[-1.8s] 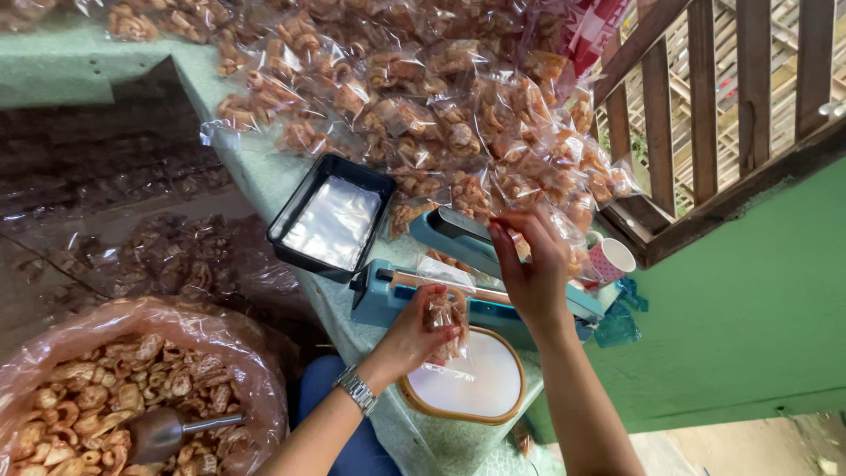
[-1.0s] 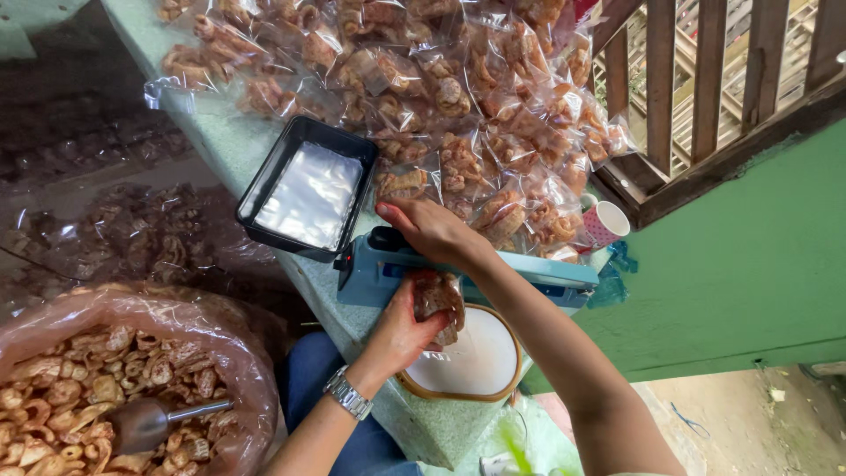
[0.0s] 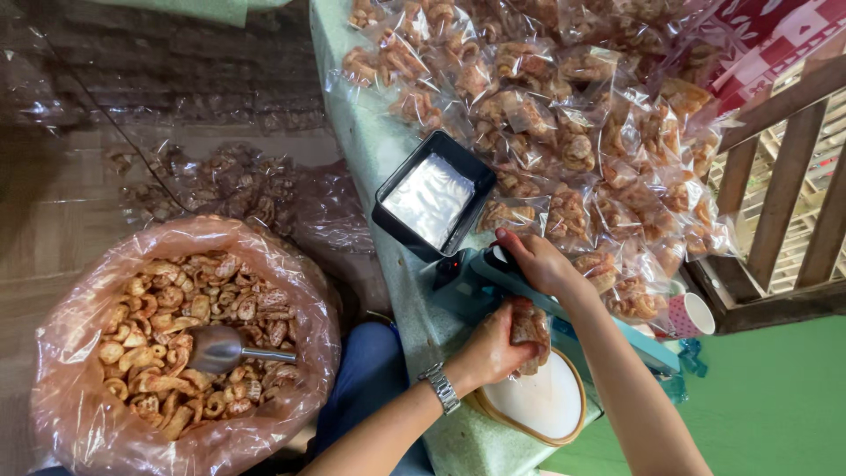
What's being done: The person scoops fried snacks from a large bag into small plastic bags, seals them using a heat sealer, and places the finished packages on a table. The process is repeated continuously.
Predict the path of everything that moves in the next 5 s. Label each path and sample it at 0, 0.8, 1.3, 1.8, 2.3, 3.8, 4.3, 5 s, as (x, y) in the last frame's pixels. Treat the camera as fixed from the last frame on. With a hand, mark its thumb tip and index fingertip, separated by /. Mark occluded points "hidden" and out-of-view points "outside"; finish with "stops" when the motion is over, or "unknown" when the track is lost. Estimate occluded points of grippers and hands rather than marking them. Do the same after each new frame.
teal heat sealer: (549, 307) (567, 293) stops
metal scoop: (225, 349) (225, 349) (225, 349) (225, 349) (225, 349) (225, 349) (226, 343) (226, 328)
small clear snack bag: (529, 331) (538, 324) (466, 335) (367, 328) (784, 56) hidden hidden hidden
small clear snack bag: hidden hidden hidden hidden hidden (247, 326) (76, 426) outside
left hand: (541, 348)/(529, 306) (524, 360)/(540, 325) (466, 393)/(436, 317) (358, 327)/(352, 299) (216, 313)/(221, 304) (252, 330)/(259, 321) (100, 438)/(80, 431) outside
right hand: (501, 233)/(504, 254) (676, 218)/(620, 198) (469, 360)/(474, 306) (376, 357)/(386, 315) (753, 236)/(733, 189) (295, 352)/(286, 334) (279, 360)/(282, 337) (270, 329)/(253, 306)

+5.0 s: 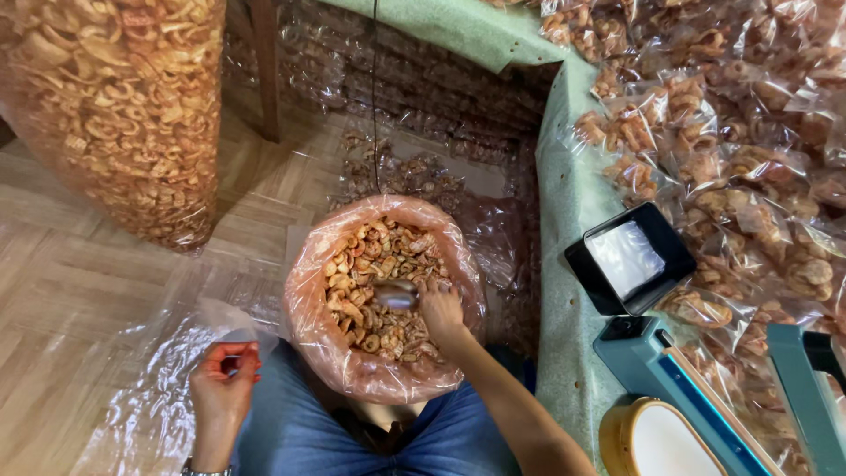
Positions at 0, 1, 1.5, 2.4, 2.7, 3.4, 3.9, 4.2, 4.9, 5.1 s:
metal scoop: (398, 295) (389, 320) (387, 315) (413, 298) (425, 302) (435, 297) (440, 304) (456, 296) (408, 330) (408, 330)
small clear snack bag: (231, 328) (268, 341) (285, 347) (363, 287) (374, 287) (406, 291) (404, 297) (383, 296) (353, 302) (356, 300)
left hand: (257, 346)/(254, 348) (350, 381)/(349, 370) (296, 367)/(297, 365) (362, 297)/(364, 294) (377, 289)/(376, 290) (396, 287)/(397, 285) (394, 287)/(397, 287) (369, 277)/(370, 275) (337, 291)/(337, 289) (341, 292)/(341, 291)
right hand: (428, 311)/(423, 288) (408, 331)/(395, 318) (411, 333)/(405, 319) (435, 323)/(432, 305) (459, 321)/(459, 301) (457, 309)/(457, 303) (461, 307)/(461, 309) (485, 307)/(487, 311) (416, 302)/(415, 297) (411, 309)/(411, 308)

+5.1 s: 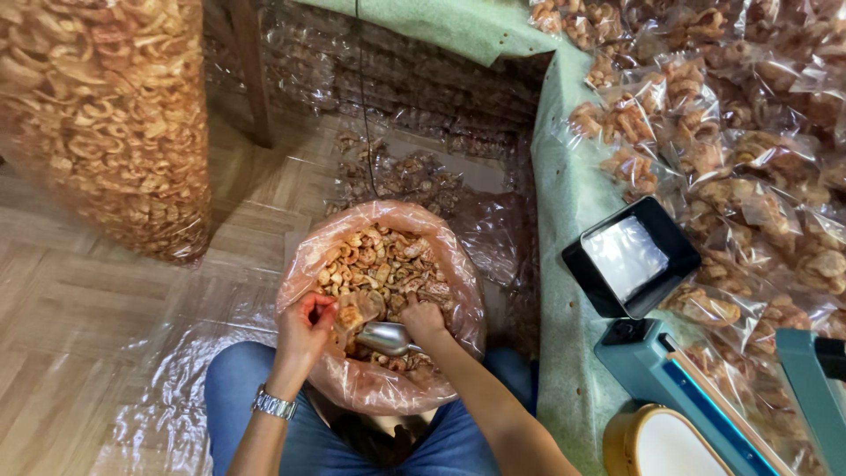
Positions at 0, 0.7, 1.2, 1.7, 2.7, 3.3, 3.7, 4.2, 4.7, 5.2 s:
small clear snack bag: (352, 312) (379, 315) (384, 324) (392, 317) (352, 338) (372, 332) (388, 342) (508, 377) (554, 384) (528, 378)
left hand: (336, 305)/(336, 304) (367, 311)/(368, 306) (383, 315)/(371, 286) (407, 367)/(403, 316) (325, 363)/(385, 324) (382, 377)/(377, 317) (409, 378)/(394, 311) (495, 445)/(516, 368) (541, 403)/(533, 349) (512, 387)/(533, 338)
right hand: (410, 315)/(411, 314) (397, 324)/(390, 307) (405, 335)/(401, 321) (426, 310)/(426, 302) (414, 294)/(403, 281) (424, 305)/(414, 276) (414, 352)/(401, 339) (656, 412)/(600, 359) (607, 435)/(605, 409) (548, 420)/(549, 409)

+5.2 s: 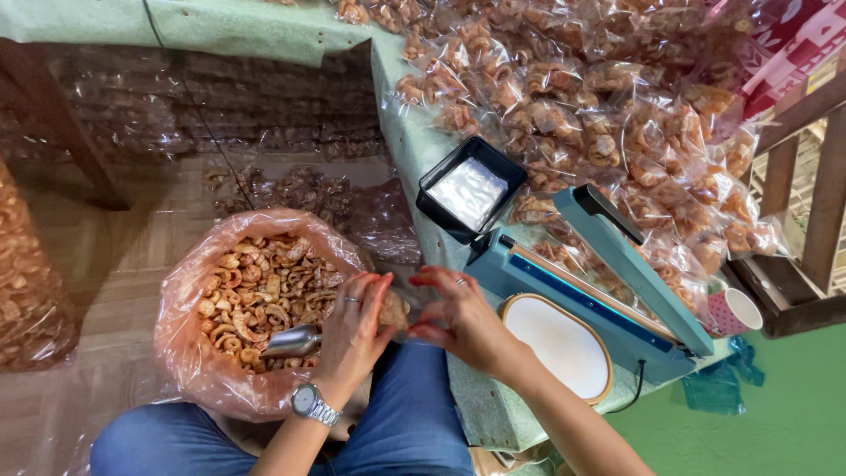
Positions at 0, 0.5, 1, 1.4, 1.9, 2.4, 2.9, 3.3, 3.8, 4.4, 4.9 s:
teal heat sealer: (601, 291) (601, 291) (601, 291) (601, 291) (601, 291) (601, 291) (601, 291) (595, 294) (582, 307) (582, 298) (585, 298)
small clear snack bag: (399, 311) (486, 333) (578, 313) (589, 310) (590, 315) (554, 328) (553, 321) (561, 319) (566, 314) (566, 314) (569, 326)
left hand: (394, 326)/(387, 272) (473, 376)/(469, 274) (564, 315)/(563, 279) (584, 301)/(589, 288) (586, 295)/(572, 289) (541, 272)/(539, 266) (542, 265)/(544, 255) (543, 266)/(546, 274) (562, 231)/(572, 238) (533, 283)/(522, 289) (581, 322)/(568, 309)
right hand: (418, 335)/(418, 326) (480, 380)/(504, 279) (561, 345)/(594, 292) (584, 316)/(609, 289) (619, 325)/(626, 324) (576, 305)/(578, 297) (582, 307)/(581, 297) (603, 322)/(598, 297) (554, 203)/(587, 168) (529, 213)/(524, 212) (526, 217)/(521, 233)

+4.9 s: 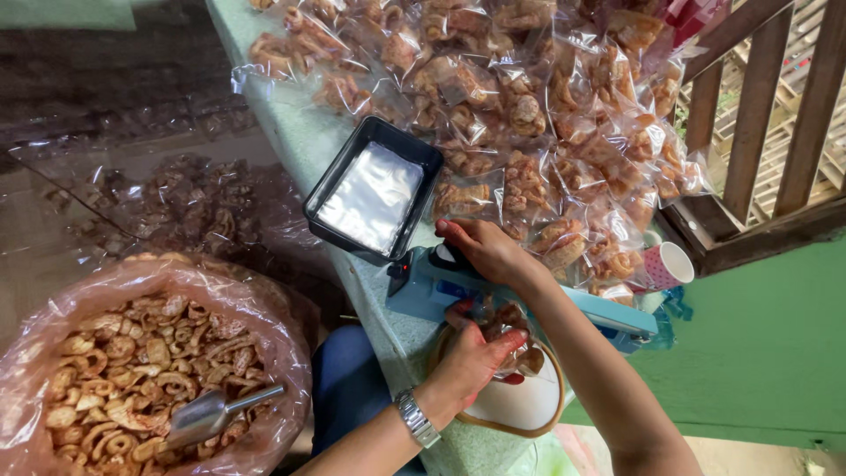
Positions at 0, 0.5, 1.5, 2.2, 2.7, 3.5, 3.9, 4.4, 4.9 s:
teal heat sealer: (522, 299) (524, 299) (544, 294) stops
small clear snack bag: (509, 338) (507, 336) (434, 358) (327, 404) (285, 435) hidden hidden hidden hidden
left hand: (522, 334)/(506, 310) (521, 331)/(505, 308) (437, 408)/(416, 317) (314, 470)/(289, 370) outside/(21, 421) (159, 452)/(170, 423) (190, 451)/(192, 425) (200, 451)/(203, 423) (178, 424)/(174, 404)
right hand: (442, 223)/(441, 233) (445, 222)/(449, 230) (477, 394)/(478, 306) (344, 413)/(360, 345) (330, 415)/(294, 375) (312, 263)/(307, 228) (383, 223)/(379, 210) (379, 219)/(381, 215) (229, 383)/(224, 374)

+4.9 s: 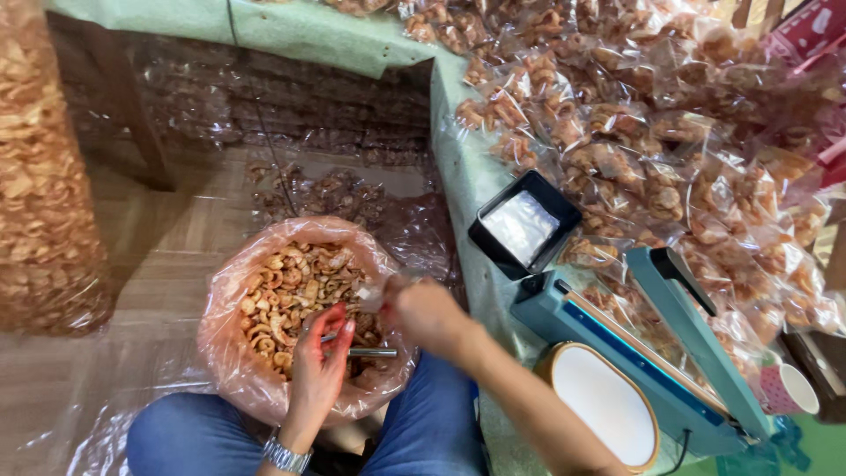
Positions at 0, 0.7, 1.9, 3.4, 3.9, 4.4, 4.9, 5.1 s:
metal scoop: (341, 349) (329, 351) (310, 348) (327, 297) (332, 299) (356, 286) (329, 334) (314, 333)
small clear snack bag: (369, 299) (211, 359) (210, 372) (273, 300) (310, 310) (288, 317) (271, 319) (273, 313)
left hand: (346, 334)/(345, 321) (224, 369)/(213, 374) (220, 374)/(221, 372) (276, 305)/(276, 298) (296, 313)/(296, 300) (273, 308)/(270, 306) (255, 303)/(251, 302) (257, 305)/(252, 303)
right hand: (393, 317)/(389, 311) (365, 356)/(364, 354) (336, 337)/(323, 334) (380, 306)/(368, 288) (368, 309)/(370, 308) (396, 287)/(398, 290) (367, 337)/(359, 326) (322, 339)/(320, 293)

